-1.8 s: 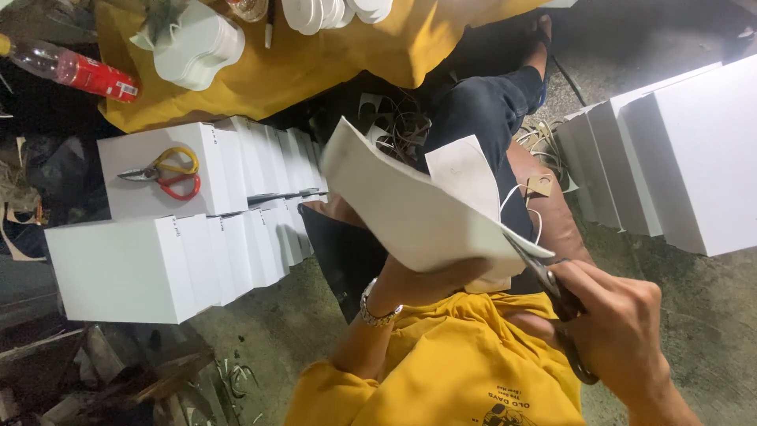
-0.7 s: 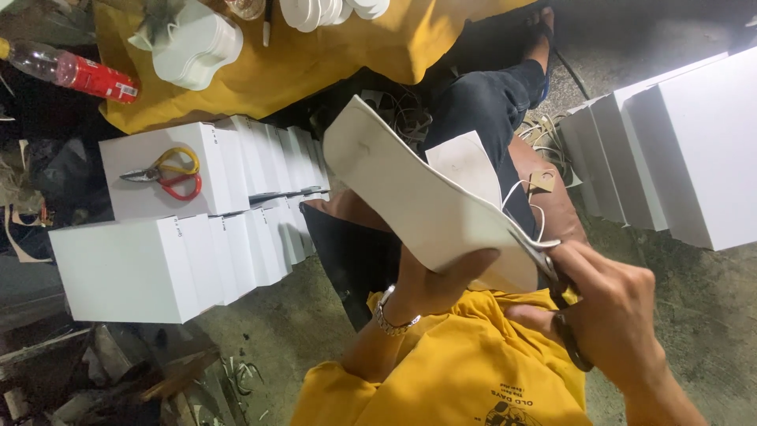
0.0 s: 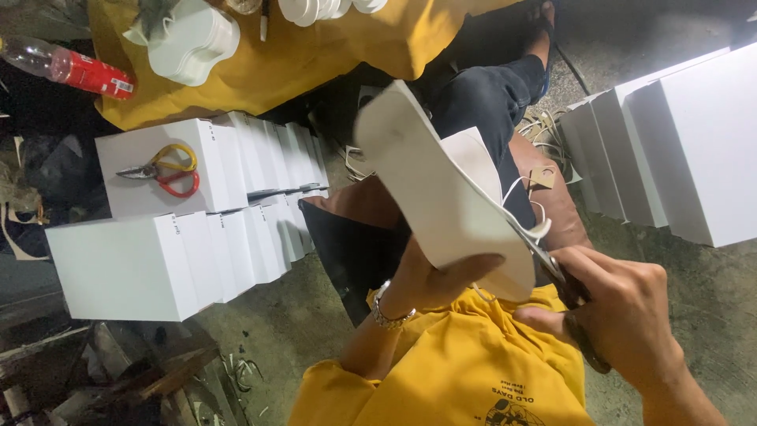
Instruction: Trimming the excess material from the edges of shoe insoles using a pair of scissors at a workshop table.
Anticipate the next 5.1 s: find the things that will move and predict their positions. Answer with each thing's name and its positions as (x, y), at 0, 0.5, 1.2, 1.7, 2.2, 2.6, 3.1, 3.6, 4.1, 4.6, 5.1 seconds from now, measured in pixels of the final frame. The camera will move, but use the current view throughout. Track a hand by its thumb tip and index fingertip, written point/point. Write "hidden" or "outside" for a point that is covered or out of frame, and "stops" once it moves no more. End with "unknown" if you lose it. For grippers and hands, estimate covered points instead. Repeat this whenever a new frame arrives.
large black scissors: (561, 279) (568, 277) (551, 267) (552, 265) (559, 264) (552, 270) (553, 270) (548, 266) (549, 260) (550, 256) (547, 253)
white insole piece: (440, 195) (447, 195) (446, 216) (443, 212) (460, 216) (458, 220) (468, 227) (472, 224) (477, 221) (480, 221) (489, 225)
left hand: (497, 265)/(472, 199) (502, 275)/(488, 211) (472, 237)/(463, 224) (475, 237)/(466, 223) (492, 246)/(485, 225) (466, 232)/(440, 227) (476, 242)/(443, 216) (481, 240)/(445, 213) (486, 239)/(458, 213) (492, 244)/(461, 214) (504, 253)/(498, 231)
right hand: (513, 316)/(564, 283) (520, 300)/(579, 289) (503, 310)/(562, 278) (508, 304)/(569, 281) (511, 302)/(585, 286) (506, 311)/(571, 287) (501, 313)/(568, 286) (500, 312)/(561, 282) (501, 303)/(571, 292) (500, 307)/(566, 279) (501, 303)/(565, 273)

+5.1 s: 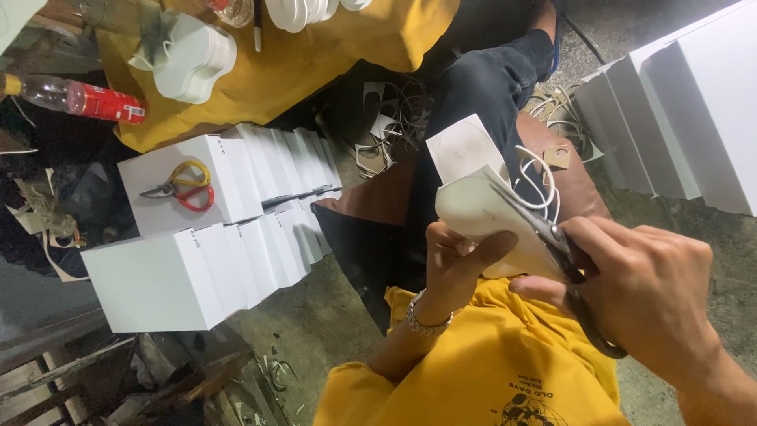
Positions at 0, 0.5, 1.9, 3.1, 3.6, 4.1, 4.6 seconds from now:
large black scissors: (556, 239) (551, 244) (558, 256) (571, 266) (570, 265) (598, 243) (586, 219)
white insole piece: (491, 215) (487, 227) (468, 246) (464, 264) (461, 267) (460, 247) (438, 192)
left hand: (508, 243)/(501, 220) (483, 218)/(489, 214) (493, 244)/(499, 233) (500, 270)/(496, 268) (498, 273)/(493, 274) (491, 244)/(482, 248) (325, 174)/(327, 157)
right hand: (509, 295)/(577, 259) (504, 300)/(567, 260) (511, 306)/(591, 284) (532, 320)/(600, 279) (533, 319)/(603, 282) (551, 281)/(613, 262) (599, 222)/(546, 231)

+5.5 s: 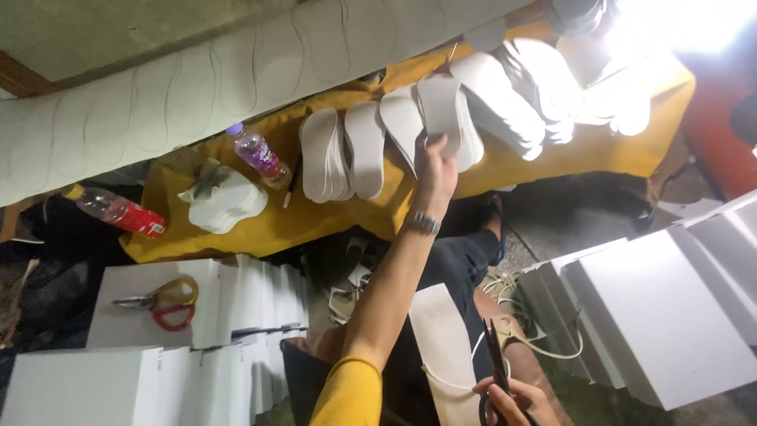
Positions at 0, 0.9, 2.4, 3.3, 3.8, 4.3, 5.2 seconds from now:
large black scissors: (498, 373) (484, 377) (550, 401) outside outside outside outside
white insole piece with traced outline: (447, 355) (447, 355) (397, 348) (446, 413) (439, 409) (441, 412) outside
left hand: (444, 139)/(434, 126) (437, 358)/(434, 329) (385, 384)/(370, 370) (450, 401)/(444, 389) (447, 406)/(439, 391) (448, 405)/(436, 380) (458, 417)/(456, 408)
right hand: (489, 381)/(474, 392) (479, 384)/(468, 381) (544, 414)/(523, 387) outside outside outside outside

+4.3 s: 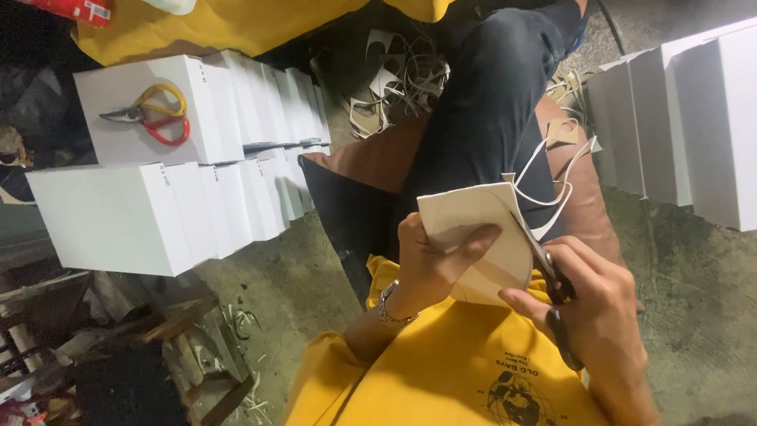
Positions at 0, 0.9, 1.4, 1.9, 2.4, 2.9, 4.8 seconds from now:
large black scissors: (555, 284) (557, 273) (563, 266) (571, 267) (583, 271) (586, 269) (598, 265)
white insole piece with traced outline: (479, 239) (490, 258) (500, 263) (500, 265) (502, 266) (498, 267) (482, 218)
left hand: (492, 236)/(477, 206) (504, 250)/(498, 237) (516, 250)/(509, 243) (521, 258)/(522, 242) (529, 268)/(533, 256) (527, 272)/(517, 267) (476, 248)/(496, 235)
right hand: (499, 291)/(537, 267) (509, 306)/(554, 275) (517, 313)/(567, 275) (527, 312)/(586, 286) (543, 329)/(586, 272) (544, 326)/(588, 267) (540, 285)/(579, 266)

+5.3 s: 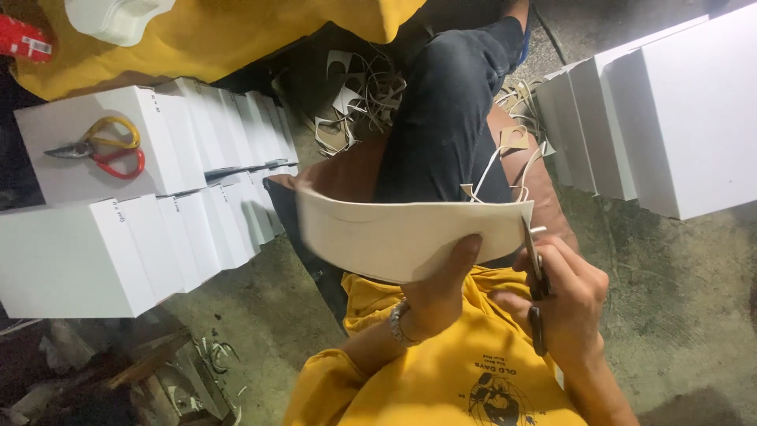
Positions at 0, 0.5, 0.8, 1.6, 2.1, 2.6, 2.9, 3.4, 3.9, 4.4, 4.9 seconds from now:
large black scissors: (536, 275) (538, 283) (540, 288) (540, 293) (544, 292) (547, 286) (546, 277) (529, 277) stops
white insole piece with traced outline: (405, 237) (398, 234) (389, 236) (374, 239) (396, 221) (360, 231) (366, 208) (391, 201) (390, 204) (392, 204) (398, 198)
left hand: (483, 253)/(448, 230) (462, 248)/(464, 250) (453, 258)/(461, 259) (439, 276)/(467, 281) (412, 262)/(381, 259) (407, 246)/(395, 279) (411, 240)/(375, 193) (448, 243)/(394, 199) (471, 247)/(452, 224) (471, 256)/(457, 234) (478, 266)/(427, 211)
right hand: (488, 295)/(525, 275) (494, 314)/(530, 282) (492, 331)/(530, 270) (495, 339)/(534, 284) (494, 329)/(530, 271) (494, 316)/(526, 254) (494, 300)/(526, 253) (487, 304)/(524, 270) (482, 302)/(519, 267) (482, 311)/(513, 260) (482, 311)/(516, 257)

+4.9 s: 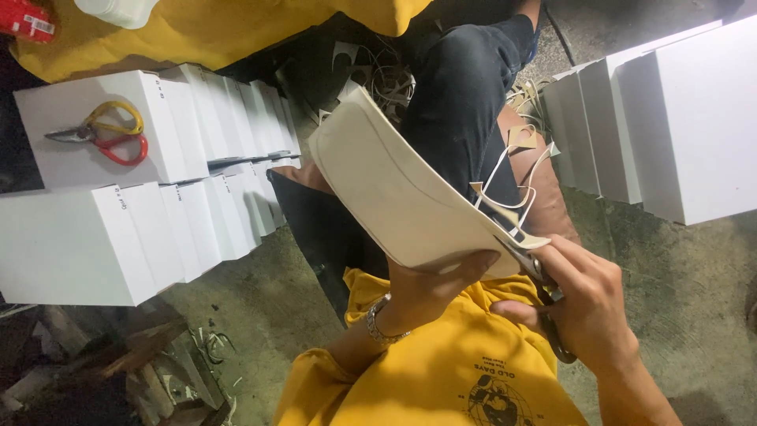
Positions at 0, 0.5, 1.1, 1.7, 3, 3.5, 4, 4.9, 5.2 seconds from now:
large black scissors: (542, 279) (549, 278) (541, 273) (541, 275) (539, 270) (522, 282) (501, 301) (507, 292) (506, 295)
white insole piece with traced outline: (412, 195) (418, 188) (420, 179) (429, 181) (452, 185) (460, 192) (408, 167) (448, 203) (441, 205)
left hand: (490, 266)/(441, 209) (499, 273)/(473, 207) (463, 247)/(453, 220) (462, 243)/(456, 223) (480, 249)/(475, 227) (465, 232)/(465, 225) (420, 194)/(400, 160) (459, 240)/(432, 193) (457, 242)/(437, 198)
right hand: (493, 311)/(527, 258) (499, 311)/(559, 287) (498, 326)/(544, 275) (497, 326)/(534, 268) (497, 311)/(560, 291) (499, 308)/(496, 262) (493, 321)/(477, 301) (480, 313)/(499, 305) (479, 324)/(508, 313)

